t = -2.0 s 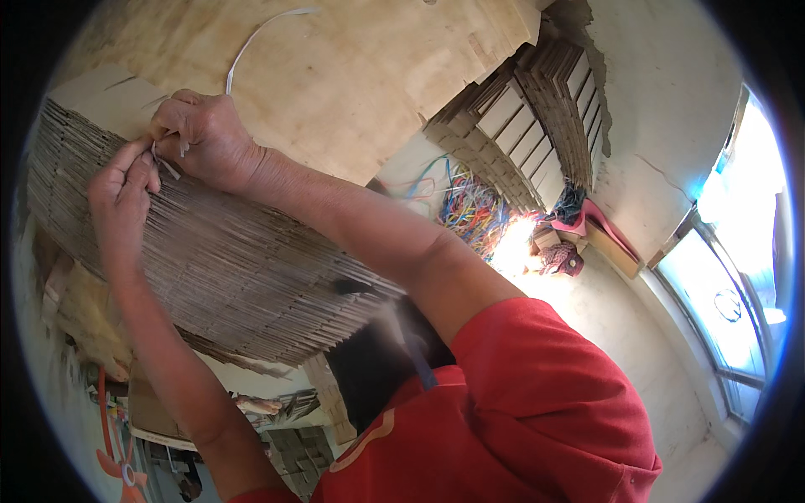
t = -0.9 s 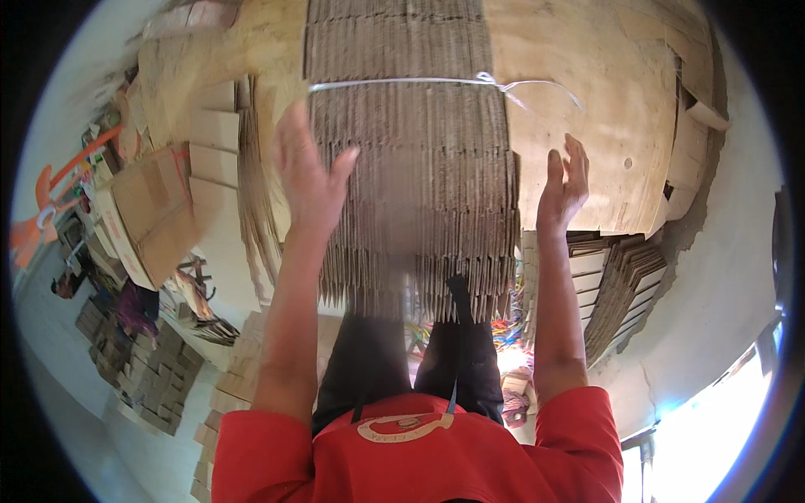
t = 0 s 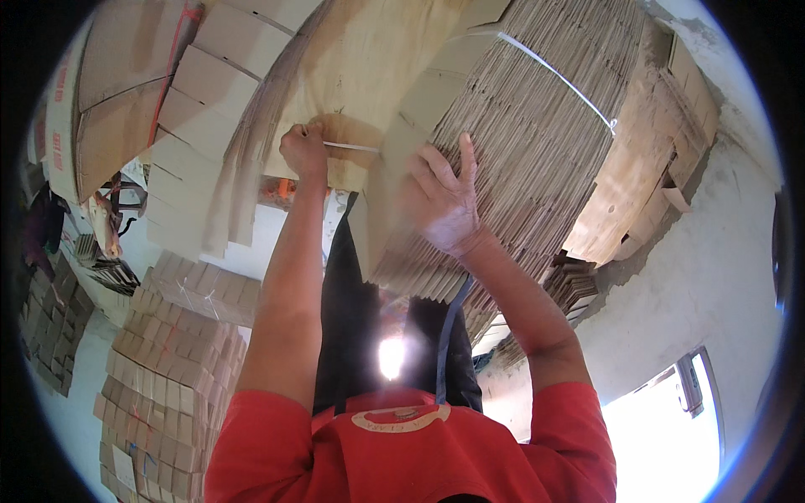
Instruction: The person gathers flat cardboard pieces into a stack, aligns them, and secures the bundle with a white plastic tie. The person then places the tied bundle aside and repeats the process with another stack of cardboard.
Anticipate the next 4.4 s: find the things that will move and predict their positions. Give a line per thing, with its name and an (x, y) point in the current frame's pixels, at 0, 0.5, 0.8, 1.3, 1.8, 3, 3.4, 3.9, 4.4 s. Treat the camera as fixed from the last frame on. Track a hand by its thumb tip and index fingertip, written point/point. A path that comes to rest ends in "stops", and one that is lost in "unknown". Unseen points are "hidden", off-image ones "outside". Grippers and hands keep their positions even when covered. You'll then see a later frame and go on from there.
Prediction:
white plastic tie: (350, 147) (373, 108) (378, 84) (527, 254) (556, 289) (526, 216) (563, 155) (549, 202) (543, 207)
left hand: (314, 124)/(308, 134) (366, 77)/(369, 72) (357, 48)/(368, 48) (520, 247)/(511, 226) (551, 274)/(557, 274) (556, 222)/(559, 219) (554, 224)/(559, 223) (552, 209)/(561, 210) (549, 209)/(553, 208)
right hand: (404, 200)/(414, 187) (418, 210)/(417, 193) (419, 218)/(419, 200) (408, 204)/(400, 186) (518, 226)/(547, 207) (551, 147)/(557, 135) (544, 154)/(543, 147) (544, 201)/(537, 206) (560, 189)/(556, 187)

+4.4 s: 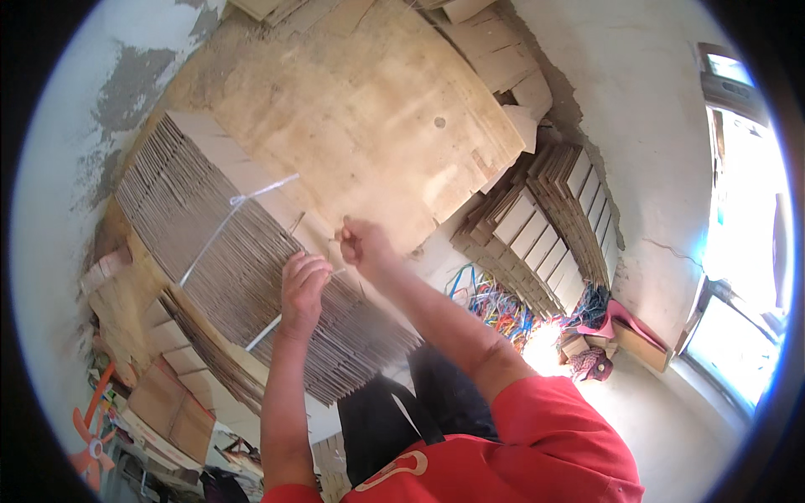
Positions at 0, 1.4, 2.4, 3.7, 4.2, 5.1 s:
white plastic tie: (335, 270) (371, 231) (369, 226) (321, 211) (315, 212) (316, 219)
left hand: (329, 274)/(327, 272) (285, 255)/(286, 253) (286, 251)/(286, 250) (246, 250)/(245, 242) (254, 255)/(253, 245) (275, 266)/(272, 259)
right hand: (345, 224)/(340, 231) (418, 360)/(416, 366) (414, 381)/(412, 378) (466, 306)/(464, 300) (474, 287)/(481, 283) (402, 211)/(400, 212)

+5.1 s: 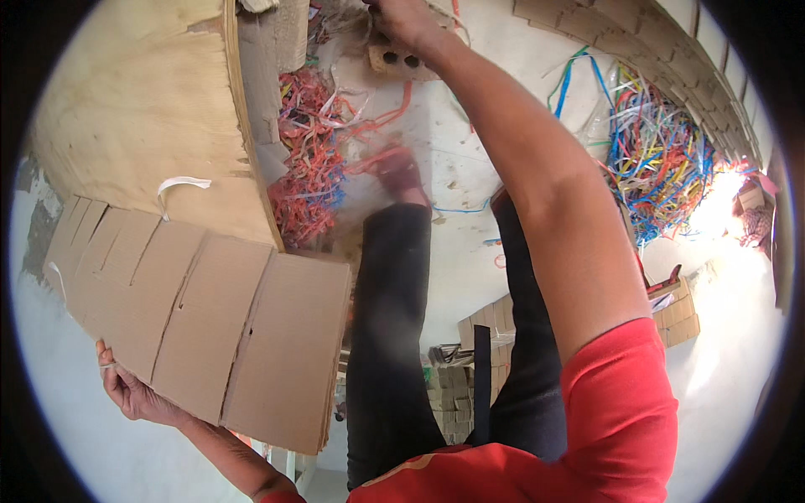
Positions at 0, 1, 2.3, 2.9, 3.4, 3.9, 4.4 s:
white plastic tie: (176, 182) (187, 166) (135, 415) (136, 413) (161, 438) (148, 430) (146, 406)
short white plastic strip: hidden (611, 193) (116, 408) (152, 439) (94, 413) (102, 411) (97, 395)
left hand: (116, 361)/(112, 353) (125, 340)/(119, 331) (147, 427)/(141, 412) (145, 420)/(147, 415) (149, 438)/(150, 438) (150, 438)/(155, 430) (146, 408)/(150, 406)
right hand: (369, 11)/(374, 14) (619, 166)/(621, 156) (147, 419)/(152, 414) (141, 448)/(135, 446) (139, 421)/(134, 422) (135, 423)/(138, 421) (135, 421)/(130, 417)

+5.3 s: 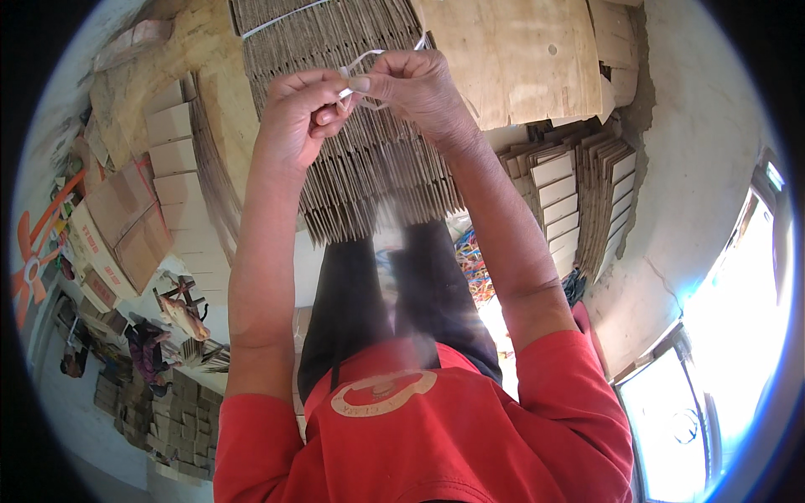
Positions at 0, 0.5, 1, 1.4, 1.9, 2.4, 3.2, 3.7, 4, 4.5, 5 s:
white plastic tie: (343, 93) (350, 91) (352, 94) (377, 99) (399, 98) (443, 83) (455, 70) (464, 76) (373, 86) (391, 84) (390, 98)
short white plastic strip: (371, 53) (370, 49) (380, 78) (452, 127) (499, 129) (512, 31) (494, 79) outside (445, 39) (431, 63) (429, 99)
left hand: (338, 84)/(344, 91) (346, 91)/(349, 85) (343, 92)/(349, 90) (355, 101)/(363, 93) (358, 111)/(355, 120) (436, 83)/(426, 79) (430, 88)/(431, 79) (425, 21)/(428, 34) (503, 70)/(497, 75) (436, 49)/(420, 58) (418, 47)/(417, 56)
right hand: (357, 81)/(365, 91) (357, 85)/(379, 89) (372, 89)/(397, 106) (421, 87)/(443, 110) (460, 53)/(475, 80) (441, 98)/(450, 88) (478, 78)/(481, 83) (510, 82)/(495, 84) (461, 88)/(449, 70) (456, 67)/(439, 66) (450, 91)/(440, 85)

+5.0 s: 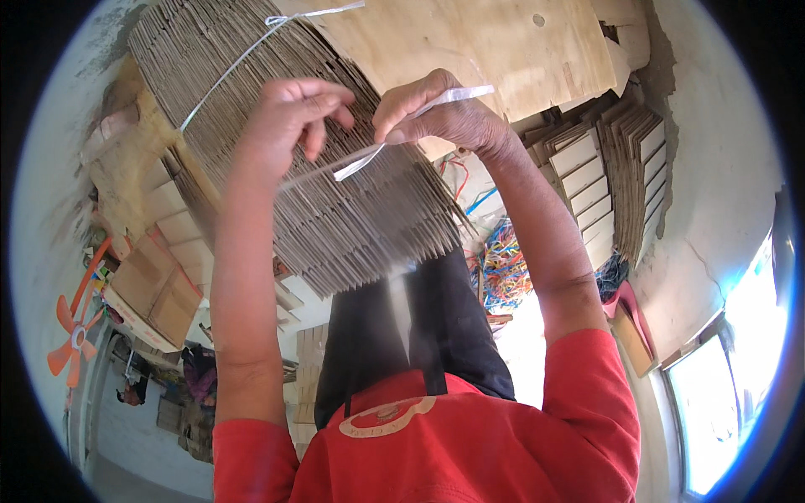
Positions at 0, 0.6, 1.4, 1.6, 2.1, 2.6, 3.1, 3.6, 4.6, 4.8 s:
white plastic tie: (321, 171) (334, 130) (363, 120) (361, 128) (354, 132) (366, 124) (350, 135) (346, 137) (386, 112) (345, 135)
short white plastic strip: (362, 161) (471, 165) (415, 73) (462, 84) (426, 82) (383, 162) (438, 65) (433, 64) (352, 133) (372, 200)
left hand: (338, 94)/(348, 98) (338, 109)/(350, 119) (344, 121)/(351, 142) (334, 122)/(326, 153) (326, 119)/(317, 148) (325, 121)/(319, 146) (321, 123)/(311, 150) (303, 120)/(291, 151) (339, 149)/(342, 147) (357, 189)/(363, 183)
right hand: (390, 136)/(379, 131) (383, 139)/(368, 122) (426, 47)/(424, 85) (404, 46)/(417, 79) (426, 128)/(405, 113) (406, 96)/(420, 102) (391, 62)/(404, 99) (385, 67)/(408, 98) (377, 116)/(364, 117) (381, 127)/(371, 121)

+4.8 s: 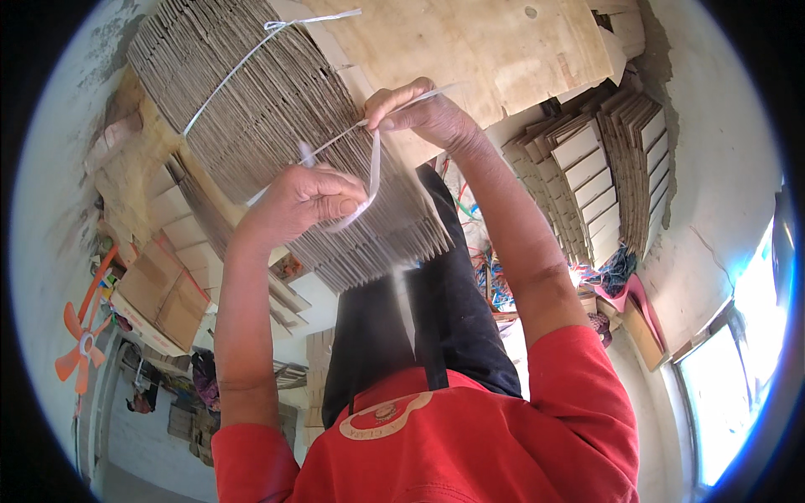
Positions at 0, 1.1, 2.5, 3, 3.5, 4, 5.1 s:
white plastic tie: (342, 133) (410, 120) (412, 124) (412, 126) (326, 143) (332, 141) (296, 169)
short white plastic strip: (370, 195) (373, 198) (376, 194) (378, 200) (412, 158) (413, 160) (425, 149)
left hand: (355, 184)/(361, 178) (366, 110)/(364, 113) (359, 116)/(360, 114) (346, 121)/(357, 110) (318, 123)/(312, 116) (330, 123)/(342, 106) (221, 158)/(197, 137)
right hand: (377, 124)/(367, 119) (379, 119)/(374, 107) (380, 113)/(382, 114) (381, 113)/(383, 118) (400, 115)/(406, 127) (410, 92)/(410, 115) (445, 59)/(434, 65)

